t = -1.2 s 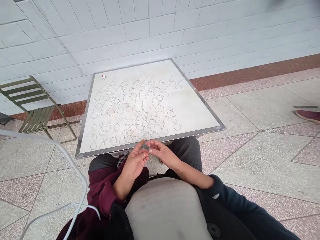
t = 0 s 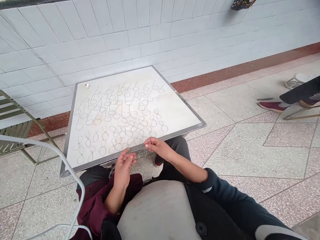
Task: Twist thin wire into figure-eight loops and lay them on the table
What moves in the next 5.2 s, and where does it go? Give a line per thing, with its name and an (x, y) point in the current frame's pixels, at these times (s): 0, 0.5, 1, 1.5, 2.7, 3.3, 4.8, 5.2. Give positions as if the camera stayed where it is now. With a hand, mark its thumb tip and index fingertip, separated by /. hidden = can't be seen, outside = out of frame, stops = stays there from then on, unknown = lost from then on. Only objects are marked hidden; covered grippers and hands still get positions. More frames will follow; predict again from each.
thin wire loop: (142, 153) (138, 154) (137, 154) (137, 155) (133, 155) (132, 155) (132, 157) (132, 158)
right hand: (145, 145)/(145, 145) (141, 156)/(139, 150) (138, 159)/(139, 151) (137, 159)/(140, 150) (136, 160)/(135, 158) stops

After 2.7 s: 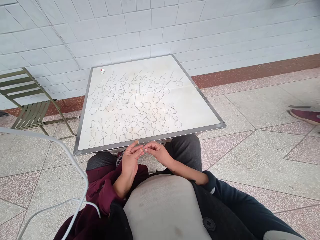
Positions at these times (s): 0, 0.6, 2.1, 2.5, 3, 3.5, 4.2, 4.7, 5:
left hand: (143, 149)/(138, 142) (141, 148)/(137, 143) (143, 149)/(139, 142) (144, 150)/(140, 143) (146, 153)/(144, 144) (149, 154)/(148, 147) (142, 148)/(139, 143) (147, 152)/(144, 142) (147, 151)/(144, 142)
right hand: (145, 150)/(144, 149) (145, 151)/(145, 150) (144, 152)/(143, 148) (144, 152)/(143, 148) (146, 147)/(145, 149) (147, 149)/(144, 150) (144, 152)/(144, 150) (147, 145)/(145, 147) (148, 144)/(146, 146)

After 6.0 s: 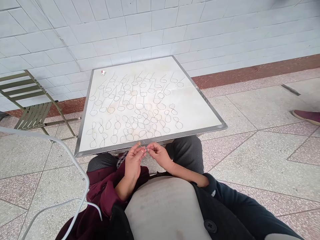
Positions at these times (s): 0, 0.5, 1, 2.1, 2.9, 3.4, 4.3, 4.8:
right hand: (148, 150)/(147, 150) (147, 150)/(147, 150) (147, 150)/(146, 151) (144, 158)/(144, 155) (144, 156)/(144, 150) (146, 155)/(143, 152) (147, 152)/(146, 153) (147, 152)/(146, 153)

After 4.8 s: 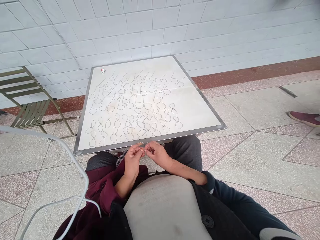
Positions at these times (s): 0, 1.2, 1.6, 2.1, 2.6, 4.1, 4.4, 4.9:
thin wire loop: (143, 147) (187, 118) (187, 118) (186, 121) stops
left hand: (143, 148)/(141, 144) (149, 151)/(148, 146) (149, 151)/(148, 146) (152, 154)/(153, 151) (155, 160)/(158, 157) (148, 152)/(150, 150) stops
right hand: (147, 151)/(146, 152) (189, 119)/(187, 119) (188, 119)/(187, 119) (213, 120)/(202, 120) (173, 152)/(168, 154) (161, 108)/(160, 107) stops

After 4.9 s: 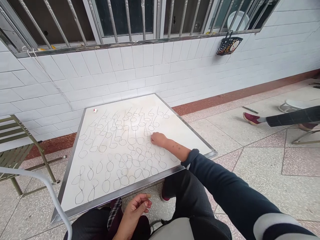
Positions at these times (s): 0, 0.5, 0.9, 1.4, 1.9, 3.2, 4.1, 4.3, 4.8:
thin wire loop: (151, 137) (150, 137) (161, 134) (146, 182) (138, 208) (141, 207) (145, 204) (141, 205) (142, 208)
left hand: (148, 201)/(151, 197) (148, 202)/(151, 197) (149, 203)/(152, 198) (138, 193)/(139, 183) (130, 200)/(136, 191) (139, 202)/(142, 195) (141, 203)/(141, 193) (137, 202)/(136, 192) (142, 206)/(139, 192)
right hand: (153, 142)/(153, 143) (155, 143)/(154, 143) (161, 129)/(161, 130) (151, 172)/(150, 172) (143, 203)/(138, 197) (145, 203)/(141, 202) (152, 190)/(146, 181) (145, 205)/(143, 196) (144, 205)/(145, 202)

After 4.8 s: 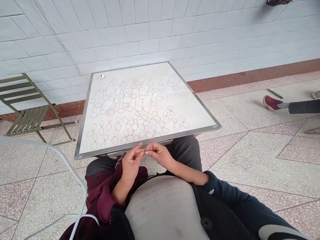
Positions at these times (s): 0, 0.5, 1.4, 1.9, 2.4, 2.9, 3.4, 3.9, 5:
thin wire loop: (144, 152) (145, 150) (143, 149) (143, 150) (143, 161) (148, 154) (154, 155) (156, 150) (154, 159)
left hand: (144, 153)/(142, 144) (143, 153)/(141, 142) (143, 153)/(142, 143) (143, 153)/(141, 143) (144, 157)/(145, 146) (145, 153)/(144, 143) (151, 158)/(149, 145) (152, 156)/(147, 143) (156, 161)/(150, 143)
right hand: (145, 153)/(146, 152) (154, 142)/(151, 135) (146, 142)/(147, 144) (146, 144)/(147, 144) (157, 150)/(152, 152) (158, 148)/(152, 147) (158, 144)/(152, 139) (156, 147)/(152, 141) (160, 155)/(151, 156)

